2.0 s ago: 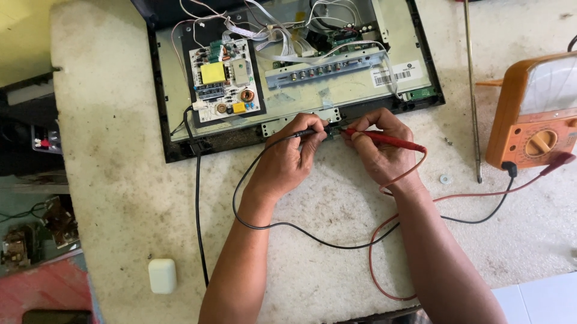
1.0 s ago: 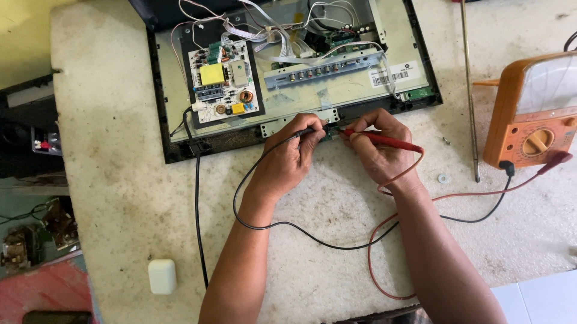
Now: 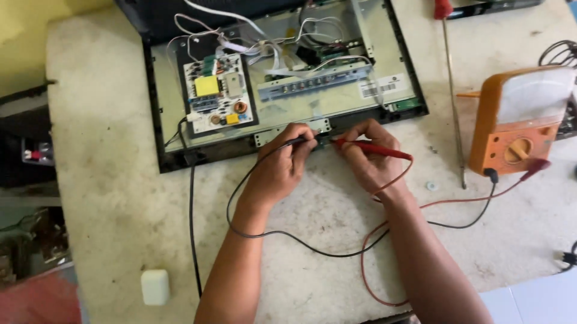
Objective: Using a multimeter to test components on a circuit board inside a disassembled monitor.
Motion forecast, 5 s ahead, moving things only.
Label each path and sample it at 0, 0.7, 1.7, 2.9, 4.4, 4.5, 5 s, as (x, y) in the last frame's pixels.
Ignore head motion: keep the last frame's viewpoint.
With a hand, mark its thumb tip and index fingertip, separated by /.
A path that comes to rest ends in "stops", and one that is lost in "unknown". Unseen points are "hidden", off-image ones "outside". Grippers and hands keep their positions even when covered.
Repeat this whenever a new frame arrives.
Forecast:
red multimeter probe: (371, 148) (373, 148) (369, 149) (373, 146) (365, 159) stops

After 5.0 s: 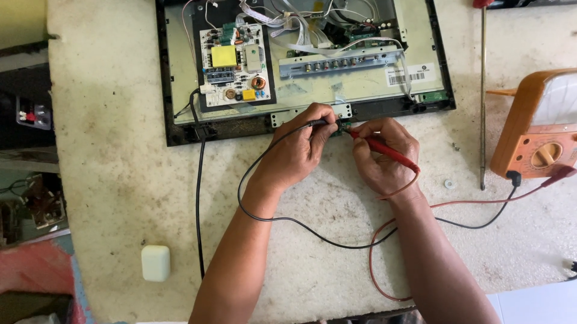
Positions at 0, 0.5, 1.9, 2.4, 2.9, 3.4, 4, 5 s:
red multimeter probe: (383, 149) (388, 147) (383, 144) (386, 143) (387, 143) (536, 178) (520, 165) (395, 134)
right hand: (361, 140)/(363, 137) (365, 136)/(366, 133) (363, 139)/(363, 131) (363, 138)/(363, 133) (365, 137)/(365, 133) (528, 136)/outside (499, 134)/(563, 136) (367, 127)/(368, 126)

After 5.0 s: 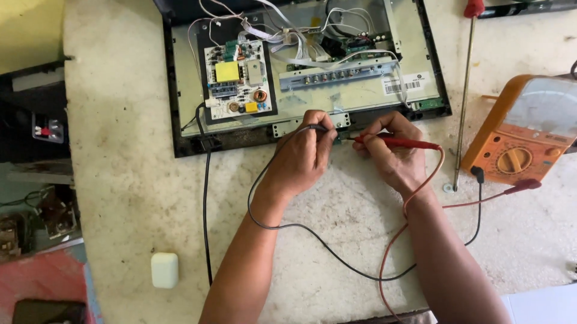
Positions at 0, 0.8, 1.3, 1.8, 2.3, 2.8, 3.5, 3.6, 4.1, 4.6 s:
right hand: (367, 136)/(369, 135) (367, 136)/(366, 134) (370, 137)/(370, 134) (367, 139)/(365, 136) (364, 137)/(361, 132) stops

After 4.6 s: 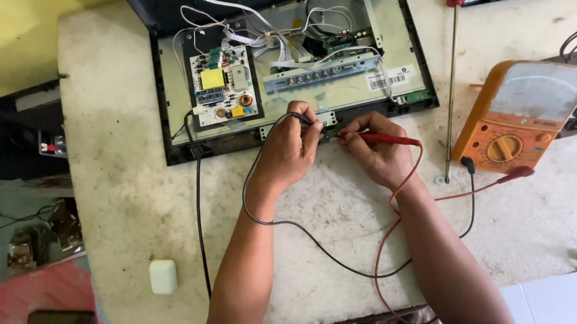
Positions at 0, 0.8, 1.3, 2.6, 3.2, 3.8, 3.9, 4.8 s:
black multimeter probe: (305, 119) (308, 119) (307, 121) (277, 117) (285, 132) (286, 141) (285, 136) (285, 134)
red multimeter probe: (380, 138) (379, 139) (380, 140) (350, 162) (347, 162) (358, 161) (359, 161) (348, 163)
small green circuit board strip: (327, 136) (327, 136) (327, 136) (327, 136) (311, 144) (316, 144) (317, 143) (313, 139)
left hand: (319, 122)/(314, 121) (320, 122)/(316, 122) (321, 123)/(314, 122) (286, 125)/(289, 118) (295, 159)/(291, 145) (299, 149)/(292, 151) (299, 144)/(292, 134) (294, 147)/(290, 144)
right hand: (347, 136)/(345, 131) (346, 136)/(345, 131) (347, 136)/(347, 132) (332, 147)/(337, 132) (342, 147)/(343, 138) (337, 140)/(341, 131) (339, 141)/(342, 134) (333, 143)/(338, 128)

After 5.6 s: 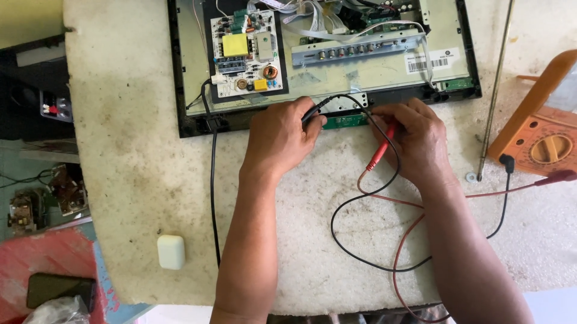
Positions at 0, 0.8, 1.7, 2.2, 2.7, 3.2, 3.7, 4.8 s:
black multimeter probe: (310, 112) (270, 121) (349, 118) (347, 109) (349, 112) (351, 116) stops
red multimeter probe: (382, 147) (462, 130) (446, 135) (439, 119) (435, 116) stops
small green circuit board strip: (341, 121) (366, 121) stops
left hand: (319, 120)/(312, 124) (289, 118)/(293, 113) (378, 118)/(382, 111) (364, 115)/(363, 101) (369, 116)/(370, 111) (368, 118)/(374, 114) (367, 115)/(373, 111) (369, 112)/(377, 109)
right hand: (370, 120)/(372, 112) (432, 103)/(415, 96) (391, 121)/(387, 113) (394, 116)/(399, 110) (392, 114)/(394, 107) stops

